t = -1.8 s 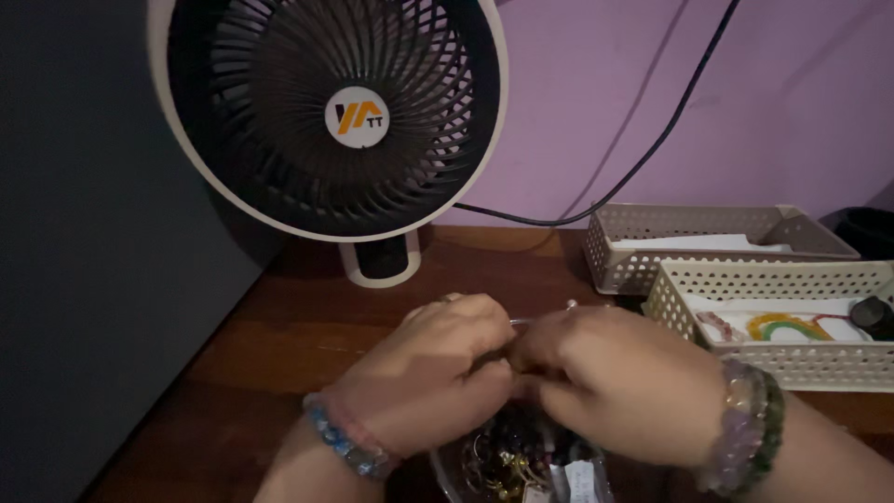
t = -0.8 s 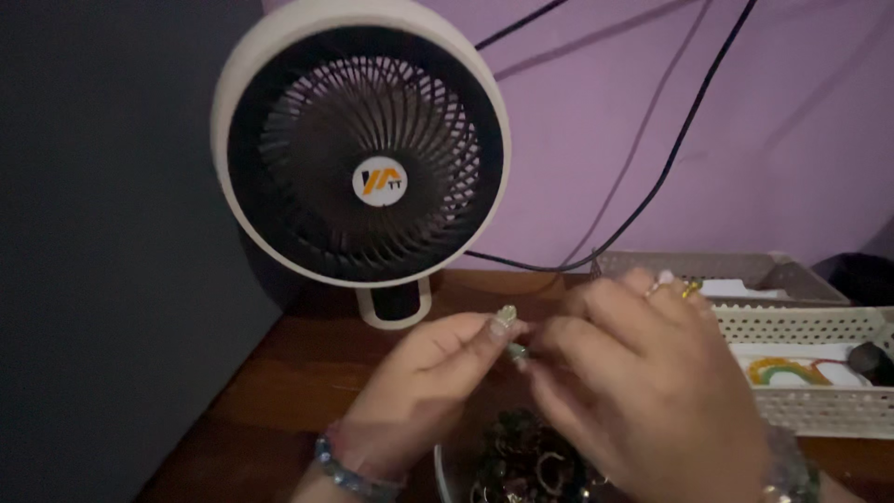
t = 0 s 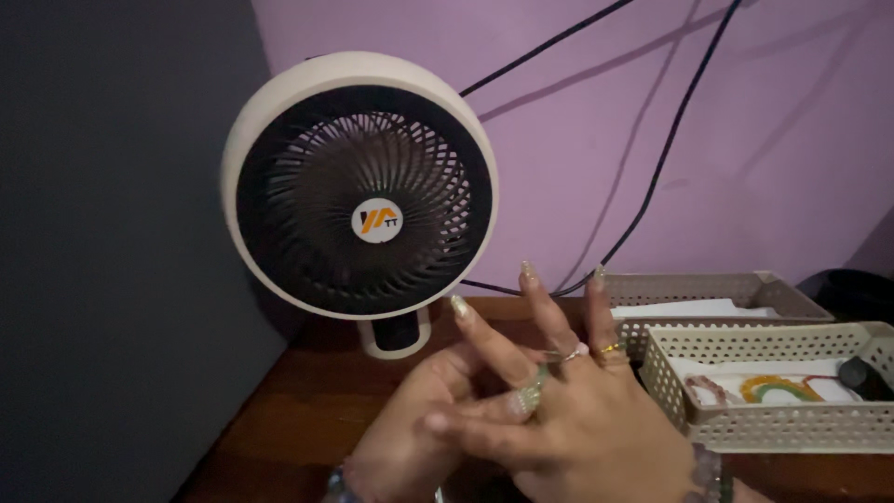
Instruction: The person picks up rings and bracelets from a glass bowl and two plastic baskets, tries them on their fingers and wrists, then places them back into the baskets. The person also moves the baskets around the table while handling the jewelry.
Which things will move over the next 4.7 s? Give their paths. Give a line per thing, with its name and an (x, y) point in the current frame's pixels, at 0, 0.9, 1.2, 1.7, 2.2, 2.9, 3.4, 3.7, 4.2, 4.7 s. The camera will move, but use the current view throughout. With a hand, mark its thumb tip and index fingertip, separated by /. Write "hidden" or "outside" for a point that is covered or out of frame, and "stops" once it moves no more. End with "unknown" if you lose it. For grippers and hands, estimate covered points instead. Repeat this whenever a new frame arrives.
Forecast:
glass bowl of jewelry: (520, 502) (520, 502) (520, 502) (520, 502) (531, 474) (488, 495) (506, 496) stops
gray-brown plastic basket: (705, 303) (705, 303) (705, 303) (705, 303) (705, 303) (705, 303) (701, 306) (692, 309) (627, 335) (645, 353)
cream plastic basket: (775, 387) (775, 387) (775, 387) (775, 387) (775, 387) (783, 383) (781, 386) (788, 392) (808, 392) (814, 415)
green jade ring: (539, 377) (538, 386) (551, 392) (582, 338) (698, 363) hidden hidden hidden hidden hidden
thin silver ring with pink stone: (576, 352) (564, 359) (560, 360) (600, 310) hidden hidden hidden hidden hidden hidden
gold ring: (609, 349) (604, 353) (601, 354) (640, 308) hidden hidden hidden hidden hidden hidden
left hand: (520, 383)/(538, 357) (527, 399)/(524, 368) (525, 403)/(546, 373) (501, 369)/(491, 298) (493, 399)/(490, 385) (425, 372)/(437, 366) (651, 350)/(652, 310) (622, 333)/(622, 329) (569, 366)/(568, 366) (600, 402)/(603, 395)
right hand: (504, 444)/(426, 423) (507, 450)/(423, 444) (507, 454)/(423, 447) (551, 392)/(516, 300) (645, 416)/(635, 341) (680, 427)/(694, 395) (697, 412)/(688, 365) (692, 425)/(716, 421) (715, 438)/(730, 434) (762, 495)/(756, 476)

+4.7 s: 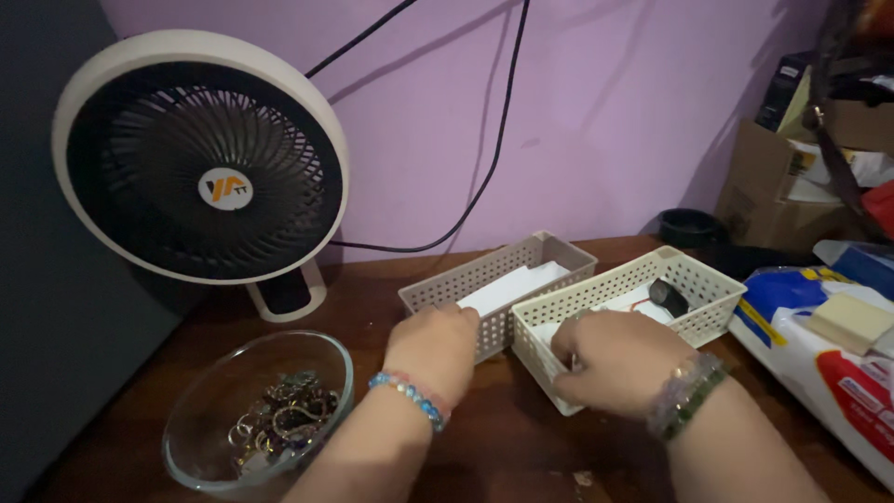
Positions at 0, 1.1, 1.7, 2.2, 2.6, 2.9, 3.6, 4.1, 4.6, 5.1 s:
glass bowl of jewelry: (260, 414) (260, 414) (179, 435) (148, 415) (132, 413) stops
gray-brown plastic basket: (499, 289) (435, 326) (403, 348) (379, 357) (357, 369) (374, 402) (516, 481) (515, 471) stops
green jade ring: hidden hidden hidden hidden hidden hidden hidden (491, 377) (459, 362) (445, 372)
left hand: (457, 336)/(462, 330) (404, 395)/(413, 361) (291, 420)/(314, 360) (245, 392)/(275, 347) (229, 392)/(251, 355) (246, 396)/(266, 350) (347, 450)/(342, 398) (494, 409)/(485, 402) (461, 393)/(474, 391) (442, 383)/(470, 395)
right hand: (564, 387)/(568, 374) (516, 338)/(507, 287) (450, 352)/(432, 345) (412, 368)/(400, 364) (375, 385)/(345, 372) (370, 430)/(361, 428) (475, 412)/(448, 398) (548, 256)/(426, 308) (534, 262)/(421, 321) (486, 419)/(460, 362)

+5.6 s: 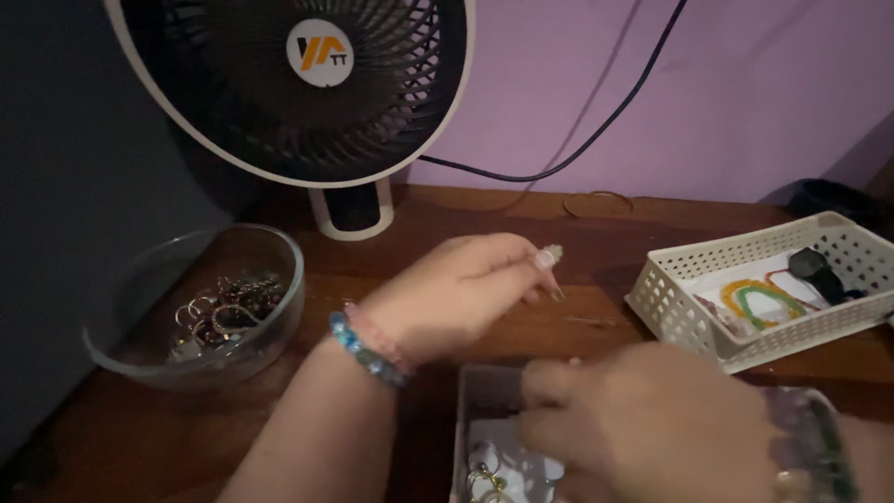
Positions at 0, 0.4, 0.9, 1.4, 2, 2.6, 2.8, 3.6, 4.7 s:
green jade ring: (570, 380) (548, 416) (525, 454) stops
gold ring: hidden hidden hidden (658, 372) (657, 387) (652, 380) (653, 376) (657, 392) (651, 396)
left hand: (547, 259)/(546, 291) (564, 284)/(548, 305) (563, 289)/(545, 310) (598, 322)/(622, 330) (597, 316)/(600, 336) (602, 314)/(612, 319) (609, 318)/(610, 319) (615, 356)/(620, 334) (605, 341)/(615, 320)
right hand: (570, 493)/(549, 447) (553, 497)/(553, 454) (572, 464)/(576, 454) (766, 147)/(584, 205) (812, 150)/(590, 195) (861, 139)/(591, 182) (869, 136)/(589, 184) (838, 148)/(585, 198) (879, 157)/(592, 203)

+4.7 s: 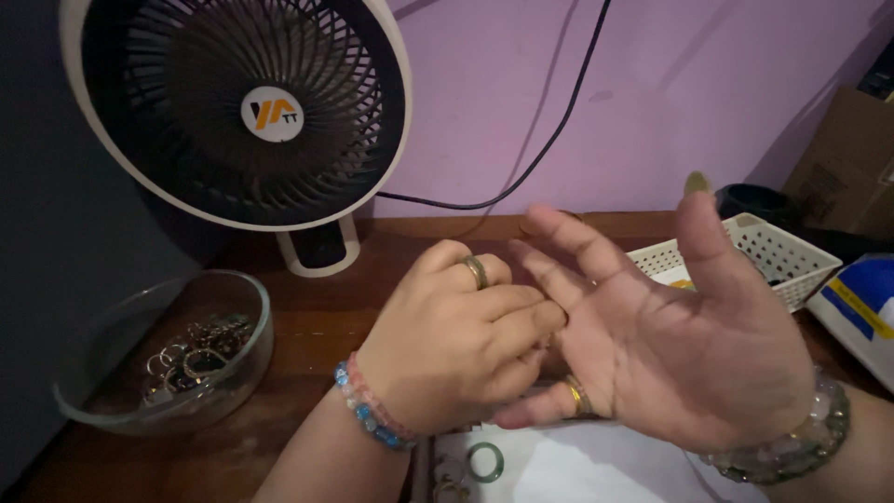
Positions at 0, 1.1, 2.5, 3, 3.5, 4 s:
thin silver ring with pink stone: (550, 340) (555, 340) (553, 318) (554, 334) stops
gold ring: (576, 397) (588, 394) (583, 364) (585, 390) (593, 388) (611, 384)
left hand: (539, 351)/(545, 331) (542, 363)/(545, 337) (555, 319)/(567, 304) (556, 355)/(543, 335) (551, 359)/(547, 335) (546, 360)/(521, 340)
right hand: (711, 181)/(519, 228) (711, 176)/(519, 230) (742, 176)/(526, 221) (727, 156)/(517, 230) (702, 157)/(519, 228) (601, 275)/(509, 267)

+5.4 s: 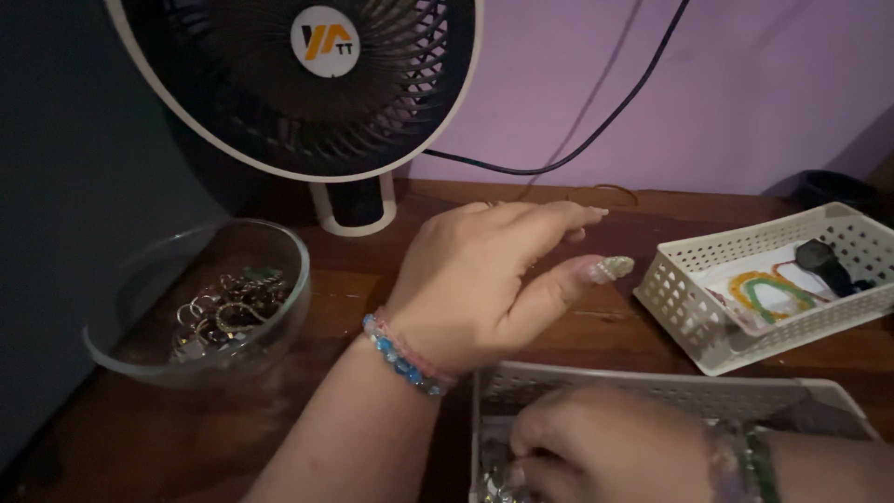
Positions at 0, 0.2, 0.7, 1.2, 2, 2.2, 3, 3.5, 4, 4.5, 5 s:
left hand: (599, 272)/(590, 220) (600, 273)/(592, 222) (592, 261)/(584, 224) (592, 266)/(586, 229) (593, 265)/(584, 236) (595, 264)/(585, 234) (597, 266)/(582, 240) (595, 268)/(583, 241) (589, 261)/(580, 238) (652, 312)/(631, 271) (650, 332)/(613, 342)
right hand: (526, 482)/(544, 475) (520, 471)/(519, 460) (538, 495)/(521, 485) (530, 483)/(525, 478) outside outside (575, 453)/(550, 447) (578, 475)/(549, 461) (600, 473)/(558, 446) (864, 111)/(667, 130) (877, 112)/(654, 121)

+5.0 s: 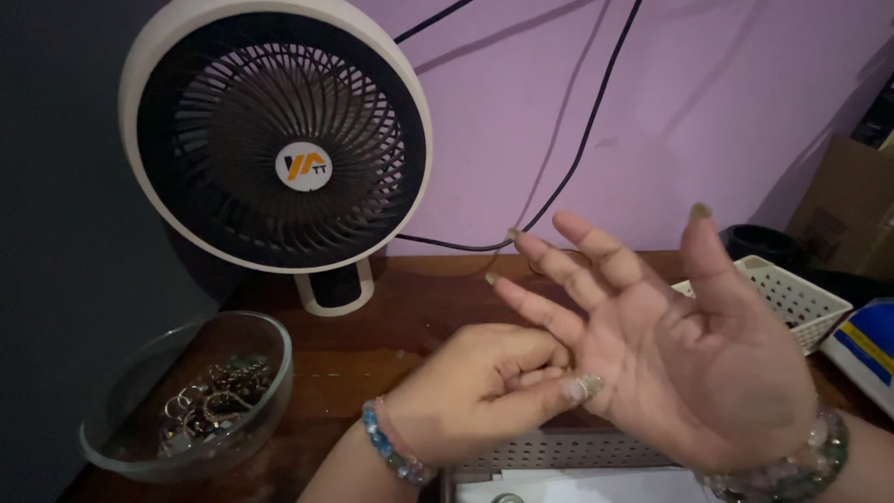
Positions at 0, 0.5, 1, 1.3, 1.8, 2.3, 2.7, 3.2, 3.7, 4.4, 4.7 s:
gold ring: hidden (570, 371) (574, 365) (569, 359) (553, 357) (547, 359) (556, 367) (555, 364) (531, 352) (539, 359) (526, 349)
left hand: (581, 391)/(555, 401) (576, 394)/(582, 365) (582, 396)/(585, 359) (579, 390)/(576, 356) (573, 389)/(579, 358) (569, 384)/(575, 354) (572, 397)/(589, 333) (577, 392)/(584, 353) (557, 371)/(560, 353) (553, 384)/(548, 376) (545, 375)/(541, 370)
right hand: (706, 212)/(550, 228) (729, 204)/(559, 212) (744, 193)/(564, 210) (745, 190)/(562, 207) (727, 193)/(548, 210) (706, 197)/(553, 226) (681, 208)/(555, 235) (694, 204)/(562, 237) (641, 250)/(579, 234) (570, 363)/(541, 279) (573, 364)/(547, 287)

